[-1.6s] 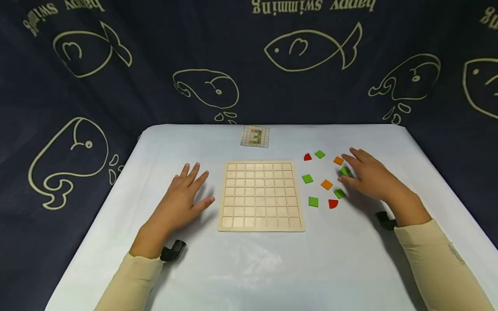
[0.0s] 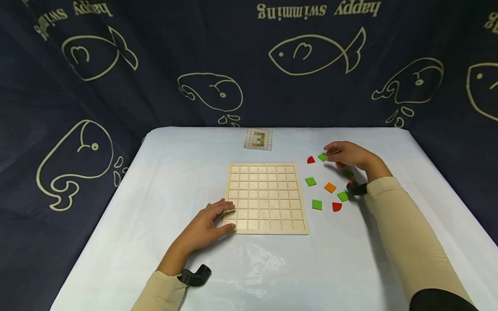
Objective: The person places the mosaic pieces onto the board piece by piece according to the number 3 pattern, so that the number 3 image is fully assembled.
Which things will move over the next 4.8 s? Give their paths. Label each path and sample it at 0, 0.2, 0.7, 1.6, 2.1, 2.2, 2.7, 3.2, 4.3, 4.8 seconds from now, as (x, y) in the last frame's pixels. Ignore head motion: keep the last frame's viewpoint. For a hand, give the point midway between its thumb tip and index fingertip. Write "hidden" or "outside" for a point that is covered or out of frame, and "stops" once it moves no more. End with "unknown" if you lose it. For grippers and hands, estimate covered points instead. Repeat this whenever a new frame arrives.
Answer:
orange square tile: (340, 164) (340, 164) (340, 164) (340, 164) (338, 162) (338, 162) (339, 162) (339, 163) (335, 159) (318, 152)
right hand: (326, 155) (326, 157) (326, 157) (341, 153) (340, 160) (341, 161) (340, 162) (340, 163) (338, 159) (320, 152)

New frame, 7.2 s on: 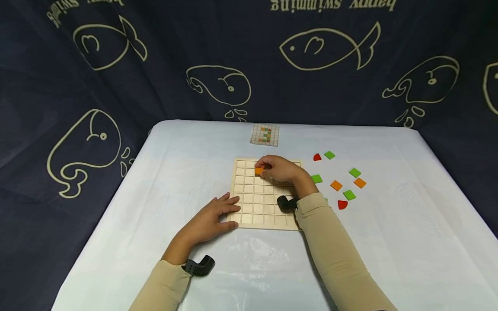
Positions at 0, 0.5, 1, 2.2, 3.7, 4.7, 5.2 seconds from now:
green square tile: (329, 155) (329, 155) (329, 155) hidden (329, 157) (327, 156) (314, 155)
right hand: (259, 171) (258, 172) (258, 171) (304, 154) (330, 157) (330, 156) (317, 154)

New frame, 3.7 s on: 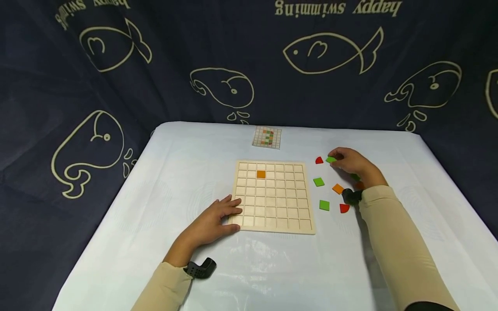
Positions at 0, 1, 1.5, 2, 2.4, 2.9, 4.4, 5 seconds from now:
green square tile: (331, 160) (329, 159) (317, 158) (299, 157) (285, 161) (273, 169) (270, 174) (270, 174)
right hand: (332, 160) (332, 159) (319, 157) (301, 157) (287, 161) (273, 169) (276, 169) (305, 159)

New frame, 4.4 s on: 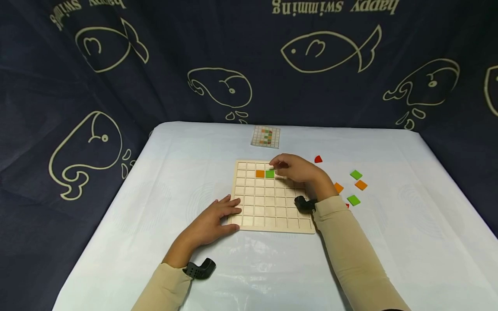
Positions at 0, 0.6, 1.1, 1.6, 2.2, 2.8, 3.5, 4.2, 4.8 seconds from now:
red quarter-circle tile: (317, 159) (317, 159) (317, 159) (319, 160) (318, 162) (316, 162) (308, 161) (294, 164) (283, 168)
right hand: (274, 168) (304, 159) (318, 157) (318, 160) (319, 163) (317, 164) (309, 163) (293, 165) (284, 170)

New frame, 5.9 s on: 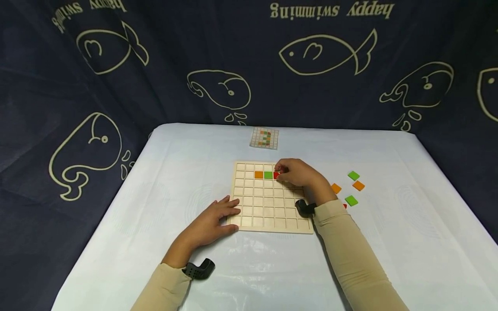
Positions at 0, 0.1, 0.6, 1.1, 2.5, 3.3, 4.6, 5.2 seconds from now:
green square tile: (316, 182) (316, 182) (316, 182) (316, 182) (314, 180) (286, 180) (278, 183) (278, 183)
right hand: (277, 175) (279, 174) (301, 171) (314, 180) (315, 181) (286, 180) (277, 183) (280, 180)

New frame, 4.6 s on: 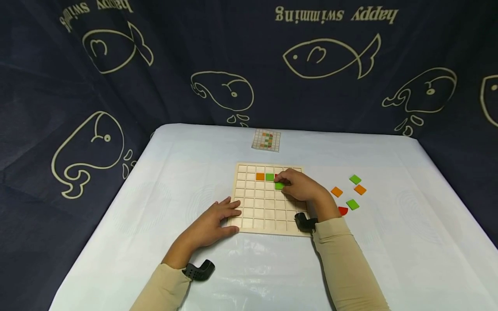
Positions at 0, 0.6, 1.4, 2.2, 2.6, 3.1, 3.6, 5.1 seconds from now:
green square tile: (355, 180) (355, 180) hidden (355, 179) (354, 178) (354, 178) (355, 178) (345, 171)
right hand: (279, 185) (282, 183) (345, 177) (357, 180) (356, 179) (356, 179) (356, 179) (346, 173)

